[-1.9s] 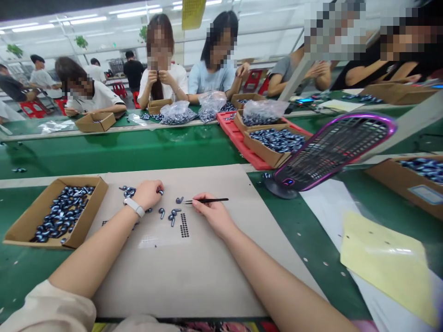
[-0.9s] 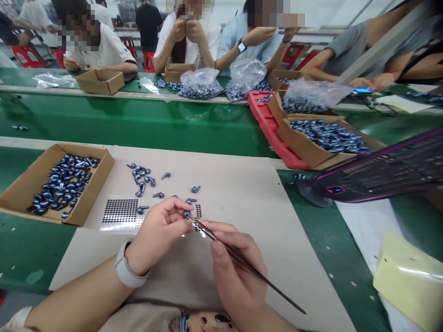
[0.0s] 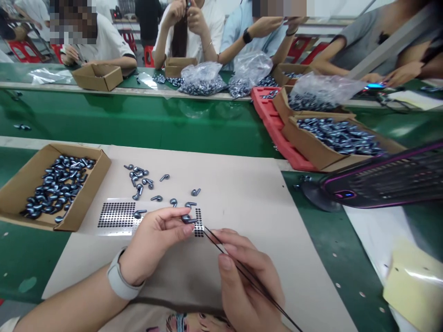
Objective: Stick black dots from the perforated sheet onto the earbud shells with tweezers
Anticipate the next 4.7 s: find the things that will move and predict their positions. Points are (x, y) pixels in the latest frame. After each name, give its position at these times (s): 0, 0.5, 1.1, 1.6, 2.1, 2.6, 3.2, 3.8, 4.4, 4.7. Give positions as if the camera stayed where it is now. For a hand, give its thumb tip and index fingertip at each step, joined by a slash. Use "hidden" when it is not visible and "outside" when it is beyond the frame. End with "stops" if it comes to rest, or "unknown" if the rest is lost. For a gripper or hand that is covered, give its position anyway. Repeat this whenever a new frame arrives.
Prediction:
black tweezers: (251, 278) (237, 280) (237, 284) (241, 282) (247, 285) (242, 288) (253, 285) (240, 288) stops
metallic blue earbud shell: (188, 219) (183, 228) (184, 231) (184, 233) (184, 233) (185, 232) (186, 227) (187, 228) (181, 222) (184, 225)
left hand: (195, 228)/(192, 210) (192, 234)/(184, 226) (193, 236)/(184, 229) (195, 242)/(183, 232) (194, 241)/(183, 231) (193, 241)/(185, 232) (196, 236)/(189, 222) (194, 236)/(195, 225) (188, 225)/(186, 217) (185, 227)/(194, 219)
right hand: (224, 257)/(225, 249) (214, 261)/(212, 257) (210, 261)/(209, 260) (212, 260)/(212, 259) (222, 265)/(222, 263) (217, 264)/(214, 263) (225, 261)/(225, 256) (216, 266)/(215, 263) (218, 268)/(220, 265) (218, 266)/(219, 265)

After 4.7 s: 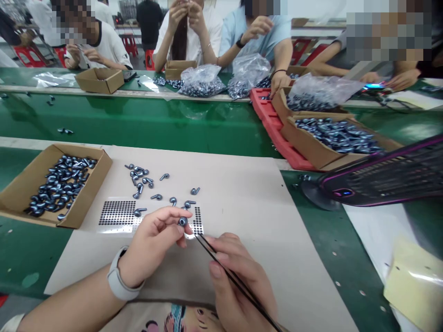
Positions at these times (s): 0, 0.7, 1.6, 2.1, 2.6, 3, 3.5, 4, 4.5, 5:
black tweezers: (237, 281) (238, 282) (250, 264) (249, 272) (253, 264) (250, 267) (249, 266) (248, 265) (246, 260) (243, 256)
metallic blue earbud shell: (183, 221) (184, 227) (186, 230) (184, 230) (185, 231) (185, 231) stops
left hand: (183, 224)/(192, 215) (183, 233)/(195, 226) (181, 234)/(197, 229) (181, 235)/(196, 229) (182, 236)/(195, 232) (183, 235)/(195, 232) (183, 236)/(195, 233) (183, 238)/(196, 235) stops
right hand: (215, 261)/(215, 258) (210, 261)/(209, 259) (222, 248)/(222, 248) (218, 252)/(217, 251) (225, 246)/(226, 246) (217, 248)/(219, 249) (218, 248)/(218, 249) (218, 247)/(218, 250) (217, 245)/(218, 247) (216, 244)/(218, 246)

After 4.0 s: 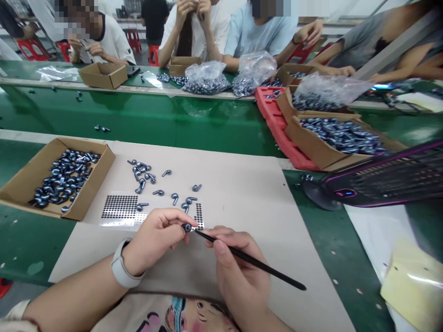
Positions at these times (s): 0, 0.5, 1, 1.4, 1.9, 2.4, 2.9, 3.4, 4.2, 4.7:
black tweezers: (249, 259) (247, 254) (244, 250) (245, 251) (252, 264) (252, 266) (253, 270) stops
right hand: (219, 242)/(220, 244) (219, 239)/(219, 241) (218, 238)/(220, 240) (219, 239)/(219, 241) (221, 245)/(221, 244) (219, 245)/(219, 246) (218, 247)/(220, 247) (219, 249)/(217, 248) stops

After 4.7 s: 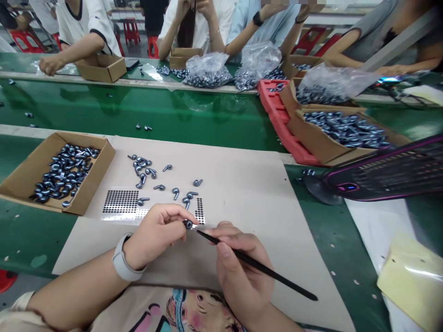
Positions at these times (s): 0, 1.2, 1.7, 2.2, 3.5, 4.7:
black tweezers: (255, 264) (250, 256) (258, 267) (264, 277) (255, 283) (253, 274)
right hand: (223, 244)/(223, 243) (221, 239)/(222, 238) (224, 245)/(225, 245) (221, 248)/(225, 246) (214, 249)/(215, 250) (213, 249)/(215, 249)

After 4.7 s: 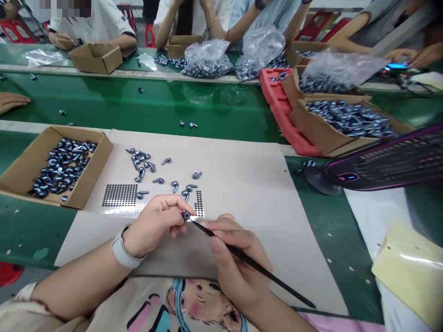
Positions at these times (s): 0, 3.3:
black tweezers: (251, 262) (226, 209)
left hand: (184, 218)/(196, 216) (154, 133)/(153, 133)
right hand: (212, 239)/(214, 239) (213, 197)/(208, 201)

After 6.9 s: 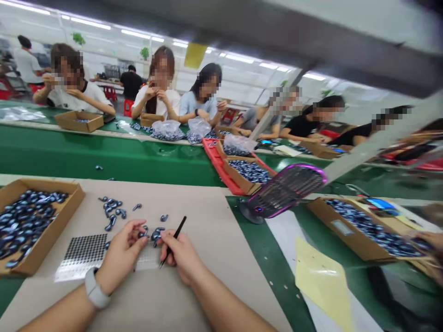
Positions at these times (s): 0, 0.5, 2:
metallic blue earbud shell: (143, 234) (147, 240) (119, 217)
left hand: (145, 238)/(146, 227) (148, 245)/(153, 234) (121, 216)/(126, 213)
right hand: (160, 230)/(157, 243) (155, 234)/(155, 249) (154, 240)/(158, 251)

